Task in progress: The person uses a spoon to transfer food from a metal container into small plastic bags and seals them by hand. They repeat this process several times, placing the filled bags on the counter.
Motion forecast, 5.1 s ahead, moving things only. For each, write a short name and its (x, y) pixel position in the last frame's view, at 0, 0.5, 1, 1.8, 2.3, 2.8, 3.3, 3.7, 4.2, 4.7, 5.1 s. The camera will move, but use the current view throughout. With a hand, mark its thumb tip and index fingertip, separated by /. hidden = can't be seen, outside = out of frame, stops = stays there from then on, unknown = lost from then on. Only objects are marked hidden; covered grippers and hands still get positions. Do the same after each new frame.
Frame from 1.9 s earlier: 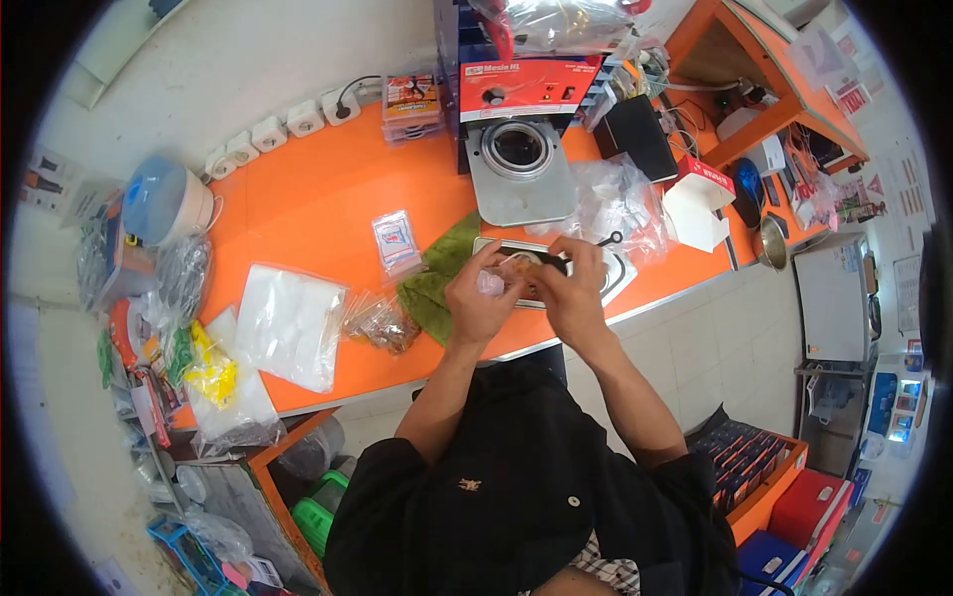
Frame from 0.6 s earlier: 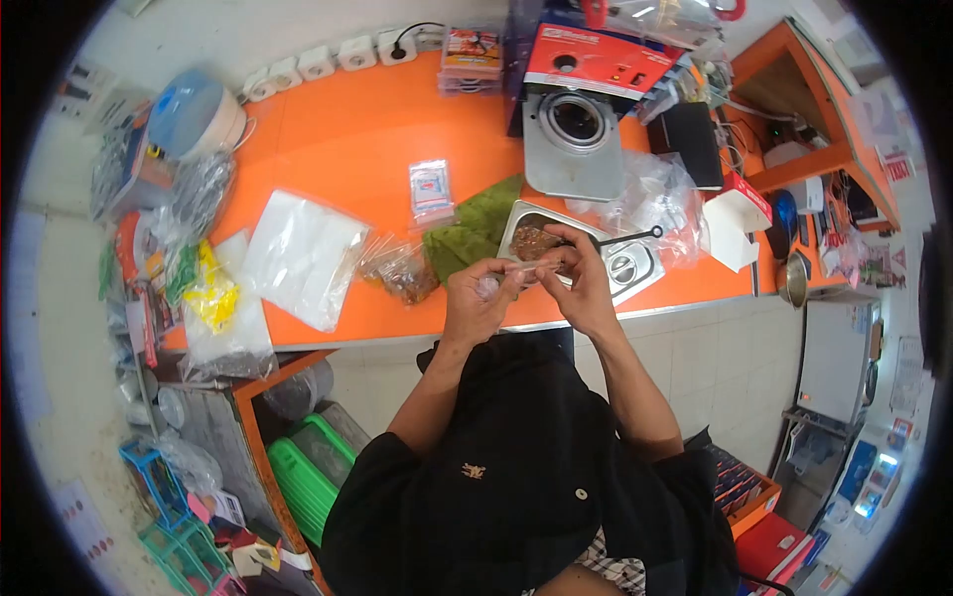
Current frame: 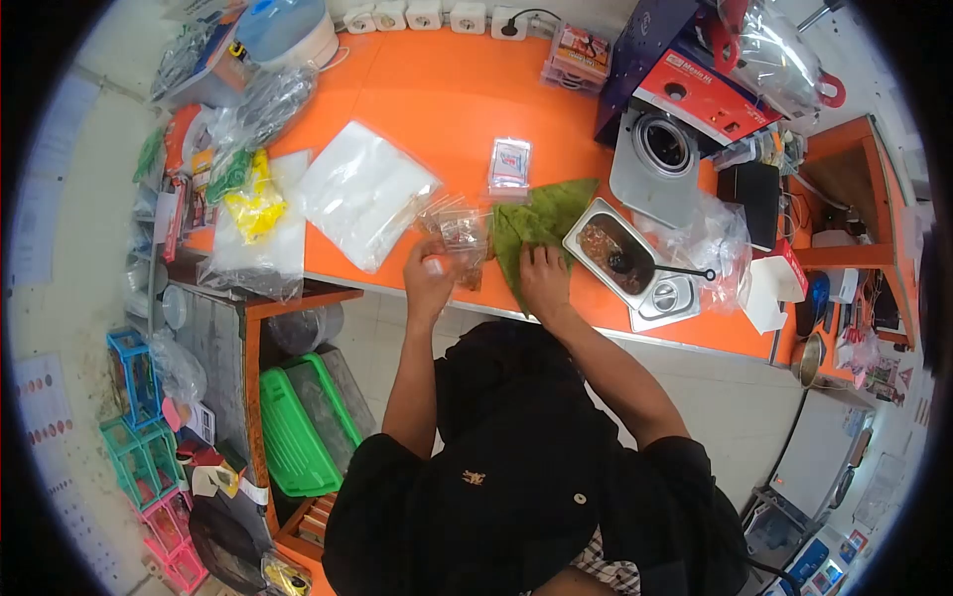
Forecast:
black long-handled spoon: (663, 268) (663, 268) (663, 268) (663, 268) (663, 268) (663, 268) (631, 251) (635, 247) (625, 250) (635, 255) (657, 261)
bundle of empty zip bags: (435, 267) (495, 318) (555, 322) (573, 313) (589, 316) (572, 302) (535, 271) (537, 274) (532, 277) (531, 284) (541, 249)
small clear zip bag: hidden hidden hidden (596, 312) (605, 303) (593, 298) (552, 275) (555, 284) (550, 287) (550, 297) (561, 259)
left hand: (453, 253)/(443, 237) (499, 309)/(509, 266) (577, 338)/(575, 274) (592, 323)/(592, 322) (604, 312)/(595, 310) (599, 324)/(608, 288) (561, 293)/(558, 260) (563, 301)/(563, 271) (554, 301)/(554, 272) (552, 310)/(556, 278) (571, 273)/(568, 234)
right hand: (529, 267)/(528, 241) (528, 286)/(531, 273) (565, 301)/(567, 294) (599, 315)/(600, 326) (620, 309)/(623, 323) (630, 303)/(629, 318) (626, 250)/(629, 244) (635, 241)/(624, 243) (618, 254)/(619, 245) (643, 248)/(632, 251) (677, 259)/(659, 260)

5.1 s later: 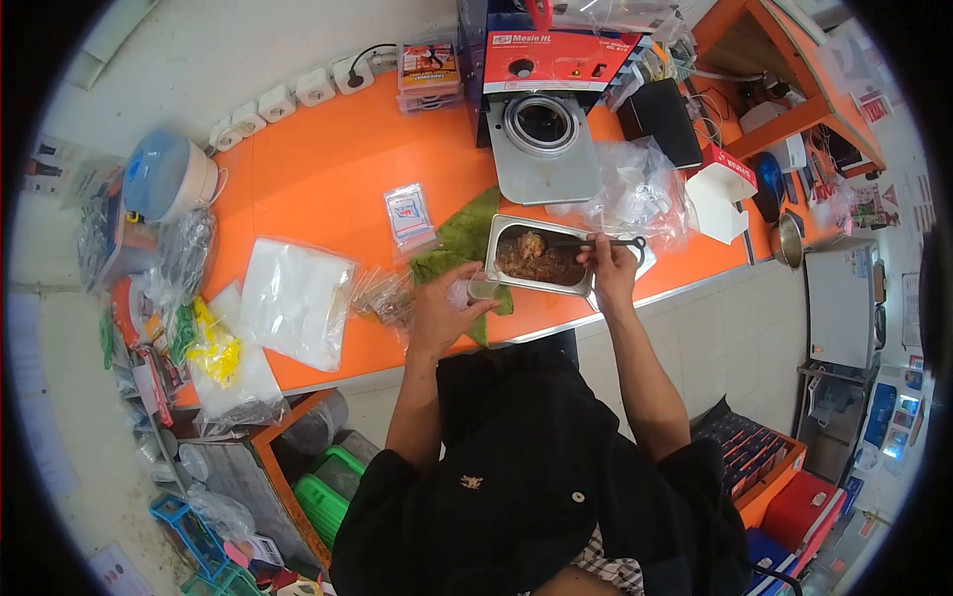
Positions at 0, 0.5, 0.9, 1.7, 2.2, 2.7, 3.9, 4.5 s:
black long-handled spoon: (582, 243) (615, 231) (575, 263) (583, 221) stops
bundle of empty zip bags: (459, 294) (510, 260) (513, 257) (452, 268) (437, 277) (420, 287) (425, 302) (420, 324)
small clear zip bag: (482, 292) (527, 248) (530, 247) (530, 253) (542, 256) (465, 264) (471, 285) (466, 305)
left hand: (497, 303)/(479, 265) (543, 266)/(521, 227) (548, 251)/(516, 214) (488, 263)/(464, 232) (532, 246)/(532, 242) (452, 277)/(449, 270) (452, 285)/(449, 281) (450, 310)/(450, 306)
right hand: (601, 231)/(585, 239) (640, 219)/(620, 224) (568, 266)/(570, 254) (593, 243)/(622, 218) (597, 257)/(611, 239) (590, 283)/(599, 264) (488, 280)/(490, 268) (483, 300)/(484, 291)

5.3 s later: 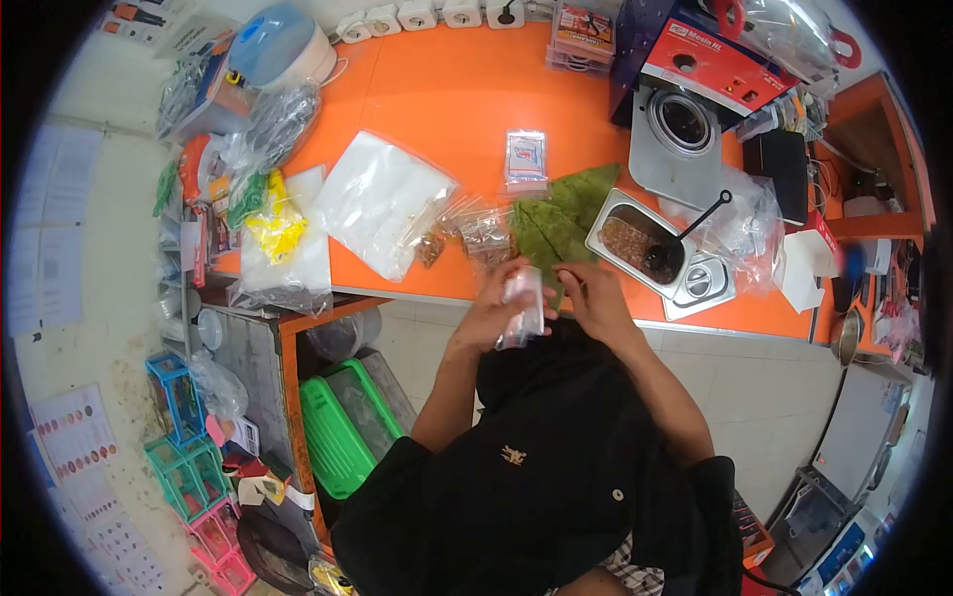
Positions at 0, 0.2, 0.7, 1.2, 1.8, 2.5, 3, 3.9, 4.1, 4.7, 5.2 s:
black long-handled spoon: (688, 231) (688, 231) (688, 231) (688, 231) (688, 231) (685, 236) (643, 245) (691, 243) (714, 244) (692, 258) (662, 235)
bundle of empty zip bags: (523, 307) (562, 320) (580, 307) (596, 317) (615, 303) (550, 263) (560, 269) (591, 227) (625, 224) (633, 229) (627, 238)
small clear zip bag: hidden hidden (606, 305) (612, 326) (635, 287) (566, 271) (578, 275) (613, 231) (640, 225) (647, 225) (603, 217)
left hand: (534, 296)/(529, 262) (577, 318)/(574, 269) (602, 314)/(600, 310) (616, 326)/(612, 321) (639, 301)/(642, 281) (579, 286)/(576, 248) (593, 295)/(589, 256) (618, 245)/(612, 205) (646, 242)/(643, 203) (664, 237)/(650, 197) (644, 230)/(626, 196)
right hand: (563, 282)/(557, 273) (573, 294)/(570, 283) (611, 296)/(618, 288) (622, 321)/(628, 330) (650, 298)/(657, 309) (683, 230)/(685, 236) (648, 237)/(645, 241) (712, 235)/(702, 239) (737, 233)/(725, 235) (699, 248)/(707, 237) (670, 262)/(679, 256)

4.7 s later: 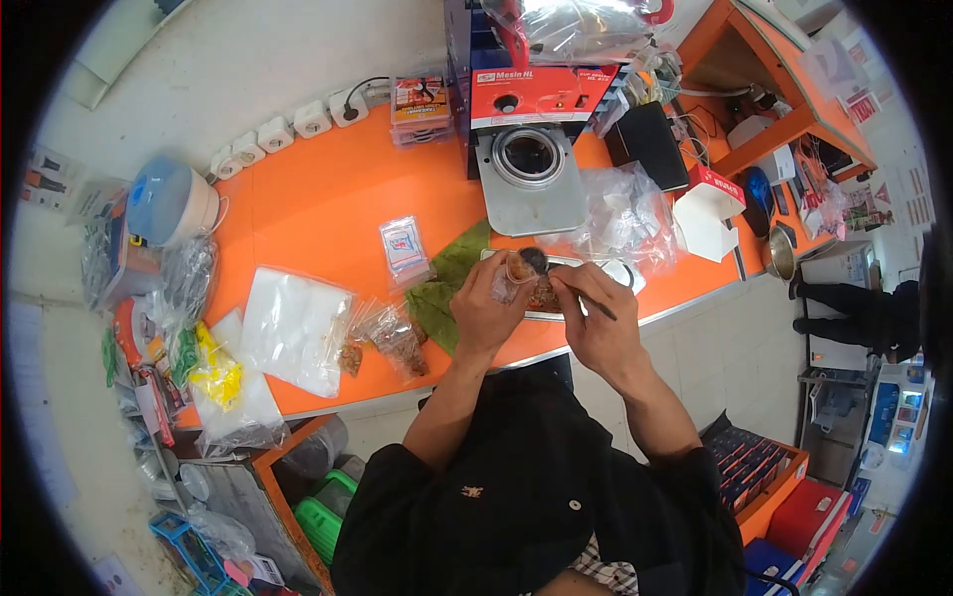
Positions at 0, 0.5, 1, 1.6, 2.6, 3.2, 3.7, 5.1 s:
black long-handled spoon: (569, 286) (548, 267) (564, 262) stops
bundle of empty zip bags: (502, 286) (499, 297) (496, 307) (484, 343) (485, 385) (413, 366) (363, 351) (503, 356)
small clear zip bag: (518, 273) (469, 280) (515, 294) (520, 329) (357, 358) stops
left hand: (534, 280)/(506, 251) (514, 281)/(486, 259) (526, 297)/(518, 288) (514, 332)/(511, 330) (503, 378)/(485, 332) (348, 361)/(333, 359) (379, 339)/(367, 333) (521, 346)/(508, 340)
right hand: (555, 288)/(556, 276) (552, 296)/(562, 285) (581, 308)/(591, 287) (525, 333)/(538, 280) (480, 366)/(478, 353) (522, 320)/(527, 316) (525, 321)/(531, 315) (546, 345)/(557, 350)

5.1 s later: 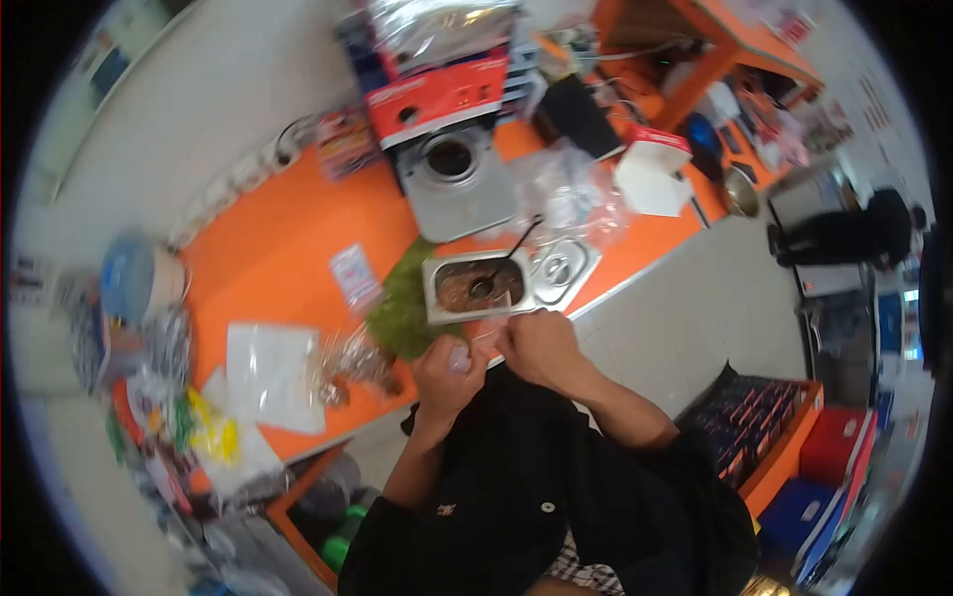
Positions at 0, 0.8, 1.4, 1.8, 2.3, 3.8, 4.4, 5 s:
black long-handled spoon: (506, 258) (486, 275) (496, 274) (535, 247) (502, 299) hidden (454, 295) (454, 295)
bundle of empty zip bags: (460, 359) (419, 359) (412, 357) (426, 317) (443, 303) (429, 318) (326, 417) (461, 386)
small clear zip bag: (487, 337) (444, 347) (437, 346) (452, 302) (467, 284) (480, 293) (325, 389) (337, 393)
left hand: (476, 346)/(461, 343) (455, 361)/(432, 328) (447, 360)/(422, 331) (462, 315)/(431, 283) (479, 292)/(441, 265) (453, 302)/(454, 297) (331, 399)/(324, 394) (485, 383)/(462, 339)
right hand: (500, 340)/(514, 342) (476, 283)/(476, 275) (500, 260)/(493, 270) (558, 226)/(544, 236) (483, 303)/(481, 288) (484, 296)/(492, 243) (424, 388)/(406, 315) (452, 367)/(447, 359)

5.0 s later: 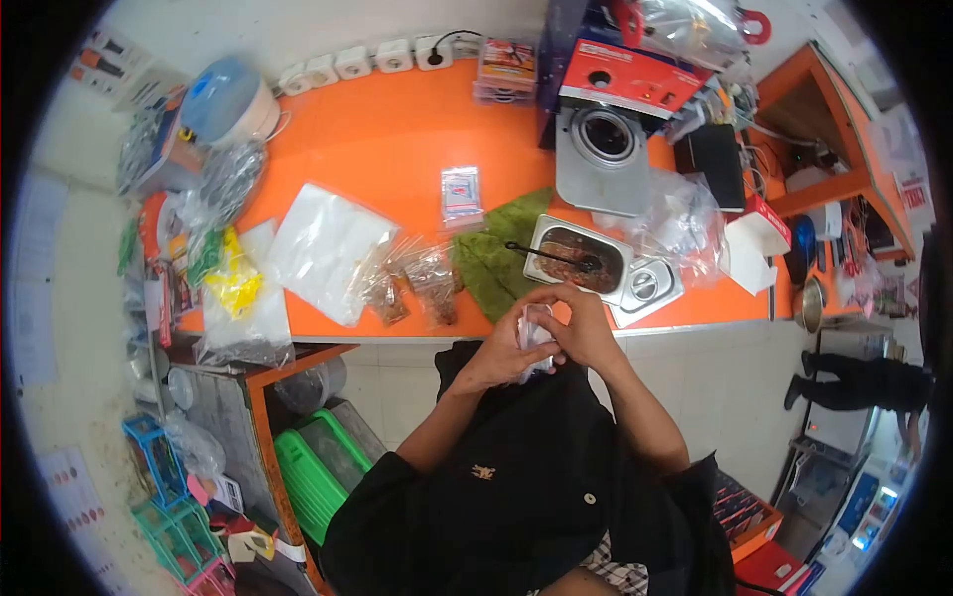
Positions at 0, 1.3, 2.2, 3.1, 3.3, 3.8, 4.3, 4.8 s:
bundle of empty zip bags: (535, 341) hidden (567, 317) (575, 325) (574, 328) (573, 326) (498, 291) (498, 297)
small clear zip bag: hidden (580, 314) (603, 306) (595, 330) (593, 331) (590, 329) (521, 290) (523, 297)
left hand: (560, 349)/(553, 298) (579, 323)/(572, 334) (585, 317)/(572, 316) (595, 358)/(612, 312) (592, 357)/(613, 314) (593, 341)/(611, 316) (527, 301)/(525, 264) (525, 312)/(529, 274)
right hand: (536, 319)/(535, 310) (587, 326)/(590, 329) (600, 324)/(610, 332) (606, 336)/(611, 347) (602, 337)/(608, 351) (601, 332)/(610, 341) (634, 278)/(648, 269) (554, 266)/(559, 258)

